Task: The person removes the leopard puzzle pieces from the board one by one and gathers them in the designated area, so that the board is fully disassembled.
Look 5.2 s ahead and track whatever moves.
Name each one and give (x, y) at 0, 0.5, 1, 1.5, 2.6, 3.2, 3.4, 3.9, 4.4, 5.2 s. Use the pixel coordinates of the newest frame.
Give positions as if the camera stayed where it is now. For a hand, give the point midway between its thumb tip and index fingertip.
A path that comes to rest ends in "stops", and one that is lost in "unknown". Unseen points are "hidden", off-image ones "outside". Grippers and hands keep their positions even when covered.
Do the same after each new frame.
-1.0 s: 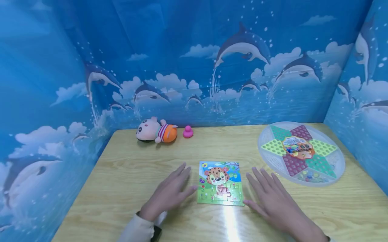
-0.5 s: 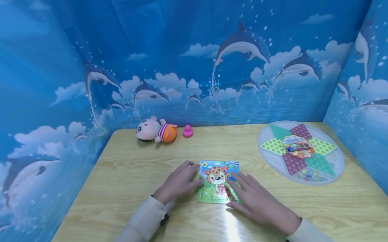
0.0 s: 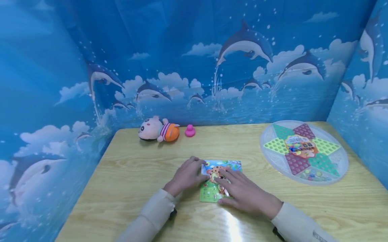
blue corner puzzle piece with leopard ear: (211, 169) (211, 169) (211, 169) (210, 168) (210, 167) (208, 167) (209, 167) (203, 166) (183, 168) (166, 170)
left hand: (207, 170) (207, 171) (208, 171) (207, 171) (206, 170) (207, 164) (207, 163) (199, 161) (179, 162) (161, 165)

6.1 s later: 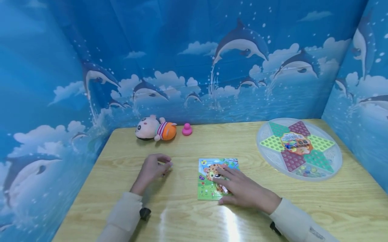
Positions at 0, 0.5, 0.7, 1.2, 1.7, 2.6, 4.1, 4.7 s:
edge puzzle piece with leopard cheek: (207, 177) (207, 177) (207, 177) (208, 178) (208, 177) (208, 176) (195, 177) (175, 179)
left hand: (170, 163) (197, 172) (203, 175) (206, 179) (207, 179) (205, 173) (188, 172) (169, 174)

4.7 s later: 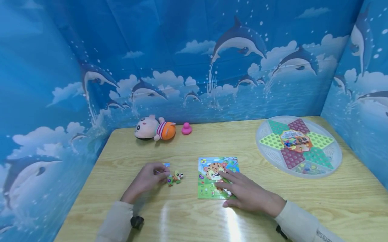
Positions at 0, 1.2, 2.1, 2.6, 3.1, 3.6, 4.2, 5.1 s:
edge puzzle piece with leopard cheek: (175, 178) (162, 182) hidden hidden (162, 181) stops
left hand: (168, 174) (159, 176) (176, 178) (193, 180) (203, 187) (205, 189) (204, 186) (197, 181)
right hand: (219, 195) (219, 194) (222, 196) (227, 201) stops

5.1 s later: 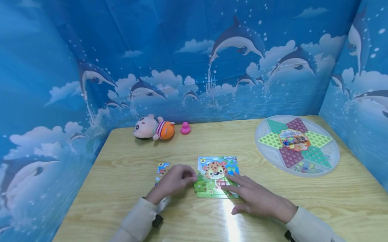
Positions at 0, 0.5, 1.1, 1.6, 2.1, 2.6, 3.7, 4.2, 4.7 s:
green corner puzzle piece: (200, 186) (185, 185) (168, 190) (160, 197) stops
left hand: (196, 180) (181, 180) (164, 184) (157, 191) (155, 192) (162, 187) (204, 168) (210, 167) (210, 167)

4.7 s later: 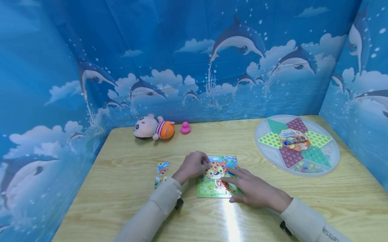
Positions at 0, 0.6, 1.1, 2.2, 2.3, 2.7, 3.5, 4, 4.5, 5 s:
puzzle piece with leopard forehead: (217, 163) (216, 162) (209, 162) (181, 165) stops
left hand: (210, 166) (209, 164) (202, 163) (172, 165) (171, 165) (170, 165) (188, 166) (211, 172) stops
right hand: (225, 190) (225, 190) (225, 190) (226, 190) (225, 190) (225, 190) (226, 195) (227, 201) unknown

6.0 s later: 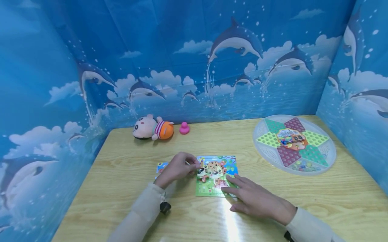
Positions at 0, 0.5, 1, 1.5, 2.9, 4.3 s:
puzzle piece with leopard nose: (202, 173) (187, 174) (175, 178) (173, 180) hidden (172, 180)
left hand: (199, 167) (183, 168) (173, 172) (171, 174) (195, 176) (213, 184)

